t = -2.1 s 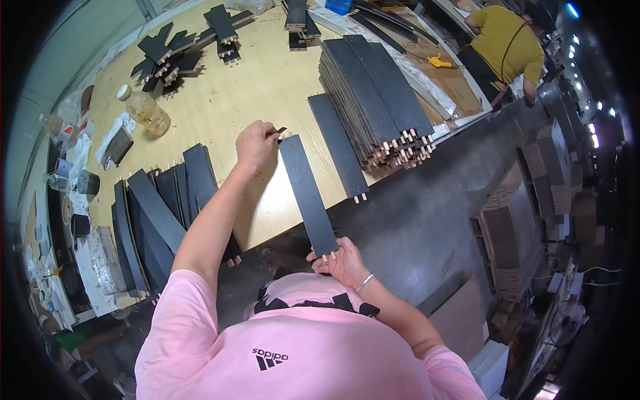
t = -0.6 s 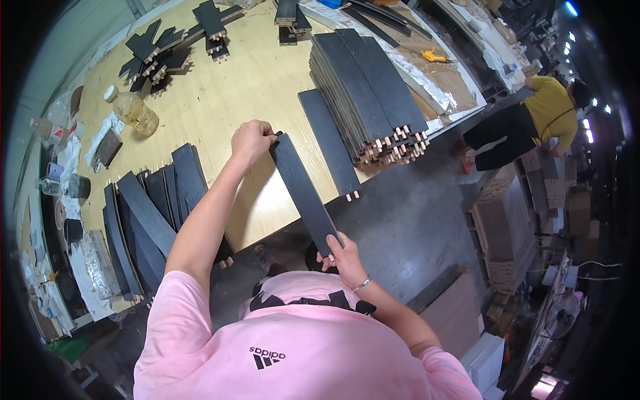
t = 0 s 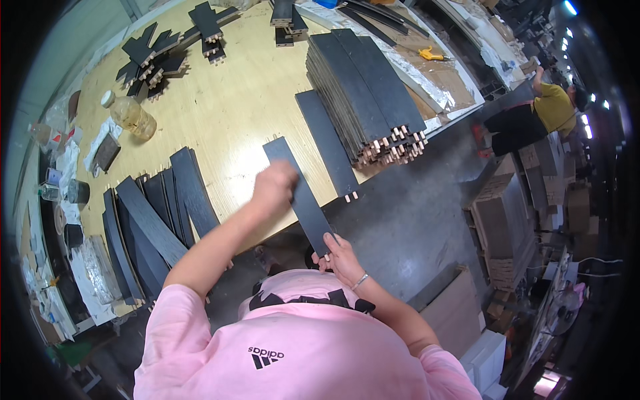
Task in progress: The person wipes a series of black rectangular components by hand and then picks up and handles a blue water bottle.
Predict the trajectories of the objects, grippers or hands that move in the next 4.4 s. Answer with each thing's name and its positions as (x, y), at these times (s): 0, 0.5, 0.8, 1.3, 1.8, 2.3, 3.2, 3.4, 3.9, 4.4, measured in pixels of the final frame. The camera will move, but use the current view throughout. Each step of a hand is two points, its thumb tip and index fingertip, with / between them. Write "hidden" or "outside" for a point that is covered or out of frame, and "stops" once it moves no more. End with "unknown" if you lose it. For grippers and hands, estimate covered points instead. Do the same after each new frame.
black slat with wooden dowels: (300, 196) (290, 186) (287, 184) (282, 181) (283, 181) (278, 182) (195, 207) stops
black slat with wooden dowels: (327, 142) (327, 142) (327, 142) (327, 142) (327, 142) (327, 142) (327, 142) (328, 141) (303, 183) (298, 176)
small dark scraper blade: (299, 185) (323, 230) (319, 226) (311, 219) hidden hidden hidden hidden (263, 149) hidden
left hand: (289, 183)/(293, 182) (310, 223)/(308, 222) (313, 221)/(313, 220) (303, 227)/(301, 226) (302, 254)/(304, 253) (303, 271)/(299, 269) (284, 280)/(280, 278) (288, 271)/(284, 270) (260, 156)/(259, 157) (319, 209)/(319, 209)
right hand: (327, 232)/(317, 241) (346, 208)/(310, 221) (358, 204)/(321, 219) (317, 207)/(307, 217) (292, 194)/(305, 194) (285, 197)/(302, 193) (275, 198)/(292, 185) (332, 191)/(356, 179) (329, 229)/(343, 210) (327, 225)/(341, 201)

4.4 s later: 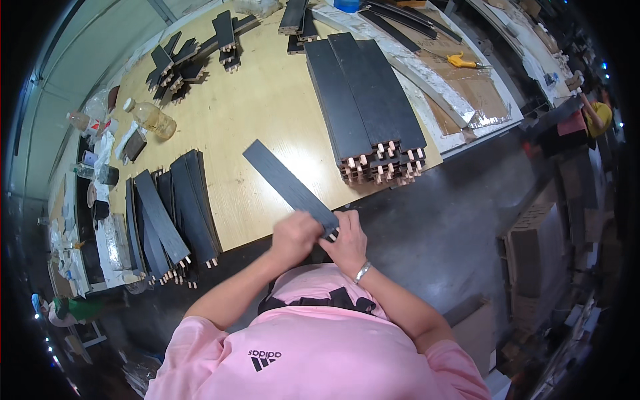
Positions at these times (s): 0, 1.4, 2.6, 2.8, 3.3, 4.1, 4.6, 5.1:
black slat with wooden dowels: (291, 186) (287, 181) (299, 195) (294, 190) (298, 195) (296, 196) (293, 195) (337, 230)
small dark scraper blade: hidden hidden (269, 149) (270, 150) (272, 151) (275, 154) (257, 136) (324, 194)
left hand: (310, 221)/(310, 222) (264, 155)/(263, 155) (272, 164)/(273, 165) (325, 248)/(327, 249) (298, 189)/(294, 187) (272, 160)/(267, 161) (255, 142)/(254, 144) (312, 196)/(312, 191)
right hand: (319, 239)/(336, 216) (314, 232)/(332, 214) (346, 218)/(318, 237) (358, 211)/(320, 229) (336, 229)/(330, 237) (331, 240)/(331, 247) (329, 241)/(327, 235) (331, 241)/(323, 224)

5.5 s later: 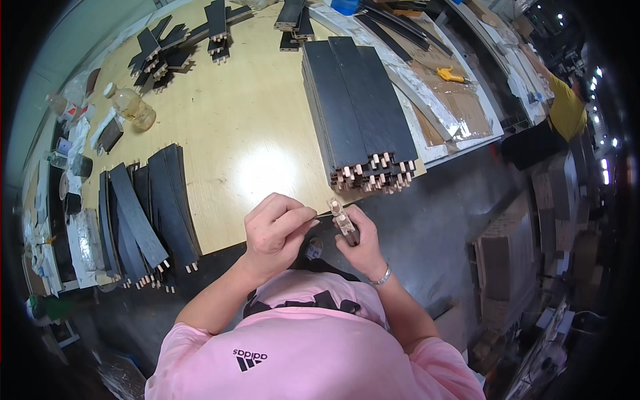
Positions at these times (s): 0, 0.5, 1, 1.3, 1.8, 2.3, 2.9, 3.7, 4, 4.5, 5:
black slat with wooden dowels: (346, 228) (365, 233) (368, 237) (372, 238) (376, 242) (375, 247) (381, 246) (382, 245) (379, 250) (382, 256) (386, 248)
small dark scraper blade: (323, 215) (354, 242) (359, 235) (366, 252) (373, 245) (367, 240) (360, 229) (368, 225) (370, 231) (375, 242) (379, 243)
left hand: (307, 219)/(311, 216) (338, 242)/(342, 236) (347, 240)/(347, 235) (353, 250)/(356, 246) (360, 249)/(362, 246) (356, 244)/(356, 241) (349, 235)/(347, 231) (358, 237)/(356, 233) (361, 238)/(359, 233) (364, 241)/(363, 236) (367, 247)/(369, 243)
right hand: (338, 237)/(336, 219) (357, 245)/(356, 230) (360, 249)/(363, 233) (364, 249)/(369, 235) (369, 251)/(376, 236) (370, 251)/(377, 237) (375, 248)/(383, 235) (374, 254)/(375, 239) (374, 251)/(382, 239) (379, 255)/(385, 243) (383, 251)/(390, 238)

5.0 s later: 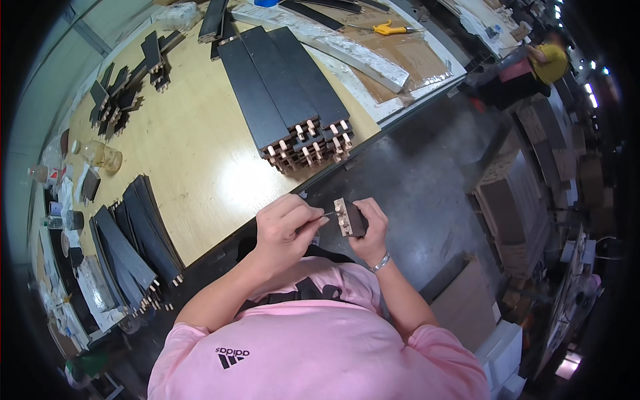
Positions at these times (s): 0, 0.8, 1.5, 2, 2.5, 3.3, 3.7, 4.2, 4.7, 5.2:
black slat with wooden dowels: (353, 219) (352, 218) (345, 211) (231, 219) (191, 251) (203, 241) (149, 213) (135, 231) stops
black slat with wooden dowels: (251, 92) (251, 92) (251, 92) (251, 92) (251, 92) (251, 92) (251, 92) (251, 92) (261, 89) (238, 135)
small dark scraper blade: (329, 214) (330, 216) (269, 214) (220, 212) (158, 215) (160, 221) (182, 266) (186, 258) (217, 244) (196, 230)
left hand: (319, 221)/(317, 217) (321, 222)/(317, 216) (302, 238)/(299, 237) (216, 221)/(210, 220) (159, 223)/(152, 225) (161, 231)/(157, 233) (183, 274)/(176, 275) (184, 265)/(179, 263) (212, 253)/(210, 251) (194, 239)/(192, 239)
right hand: (351, 223)/(353, 207) (349, 218)/(353, 204) (335, 217)/(324, 194) (237, 207)/(227, 207) (196, 241)/(201, 243) (213, 221)/(215, 225) (152, 187)/(154, 187) (207, 195)/(205, 180) (274, 141)/(292, 114) (265, 194)/(278, 183)

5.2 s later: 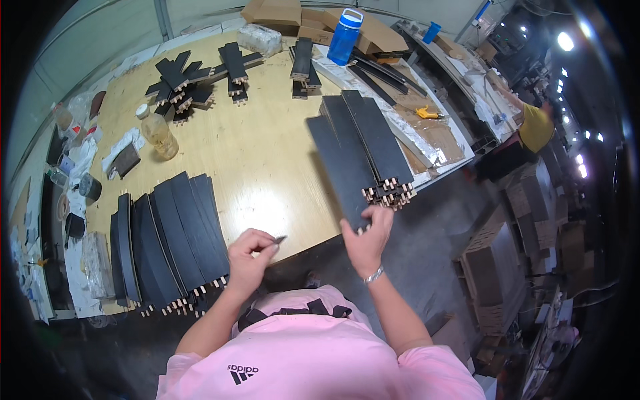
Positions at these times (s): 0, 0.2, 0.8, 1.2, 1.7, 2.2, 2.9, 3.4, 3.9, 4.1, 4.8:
black slat with wooden dowels: (338, 172) (305, 215) (305, 218) (296, 212) (301, 212) (299, 211) (306, 212) (312, 221) (305, 211) (305, 210) (281, 206)
small dark scraper blade: (280, 240) (272, 212) (288, 197) (271, 177) (298, 208) (278, 190) (254, 167) (275, 180) (287, 195) (293, 202) (316, 230)
left hand: (275, 248)/(274, 248) (268, 219)/(265, 219) (280, 202)/(280, 203) (270, 185)/(270, 186) (296, 218)/(295, 218) (318, 250)/(317, 248) (253, 175)/(250, 175) (269, 185)/(267, 186) (300, 227)/(301, 228) (300, 226)/(301, 225) (312, 236)/(309, 234)
right hand: (345, 223)/(364, 216) (325, 258)/(340, 250) (315, 266)/(335, 253) (305, 257)/(325, 245) (310, 257)/(331, 246) (314, 258)/(331, 246) (318, 264)/(330, 252) (338, 259)/(320, 272) (332, 250)/(316, 260) (339, 243)/(313, 256) (303, 260)/(296, 260)

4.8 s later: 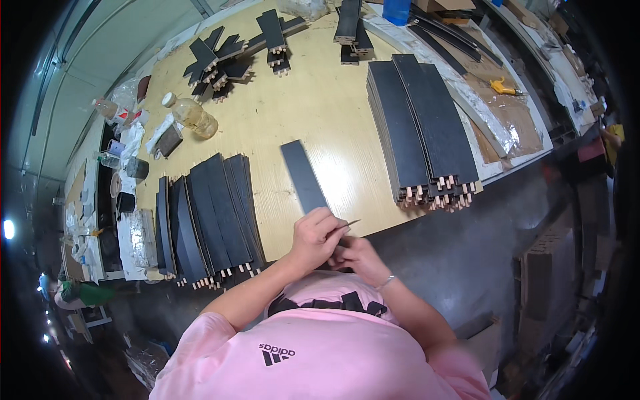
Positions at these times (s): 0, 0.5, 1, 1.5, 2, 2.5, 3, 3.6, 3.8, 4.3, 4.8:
black slat with wooden dowels: (310, 195) (273, 192) stops
black slat with wooden dowels: (425, 114) (427, 111) (368, 145) (335, 201) (331, 203) (332, 200) (330, 196) (335, 203) stops
small dark scraper blade: (351, 223) (329, 218) (293, 178) (317, 174) (296, 152) (312, 166) (340, 189) (294, 166) (308, 149) (308, 162) (329, 184)
left hand: (345, 229)/(342, 227) (324, 225)/(322, 224) (287, 182)/(287, 188) (308, 176)/(310, 175) (291, 158)/(289, 157) (309, 182)/(311, 183) (335, 208)/(335, 206) (291, 176)/(289, 176) (300, 159)/(297, 159) (304, 173)/(302, 174) (318, 196)/(319, 195)
right hand: (336, 251)/(330, 250) (418, 169)/(450, 146) (377, 214)/(401, 201) (353, 248)/(371, 236) (361, 244)/(356, 247) (362, 241)/(357, 245) (374, 259)/(375, 245) (363, 248)/(354, 245) (372, 246)/(350, 251) (372, 247)/(350, 252) (381, 238)/(352, 247)

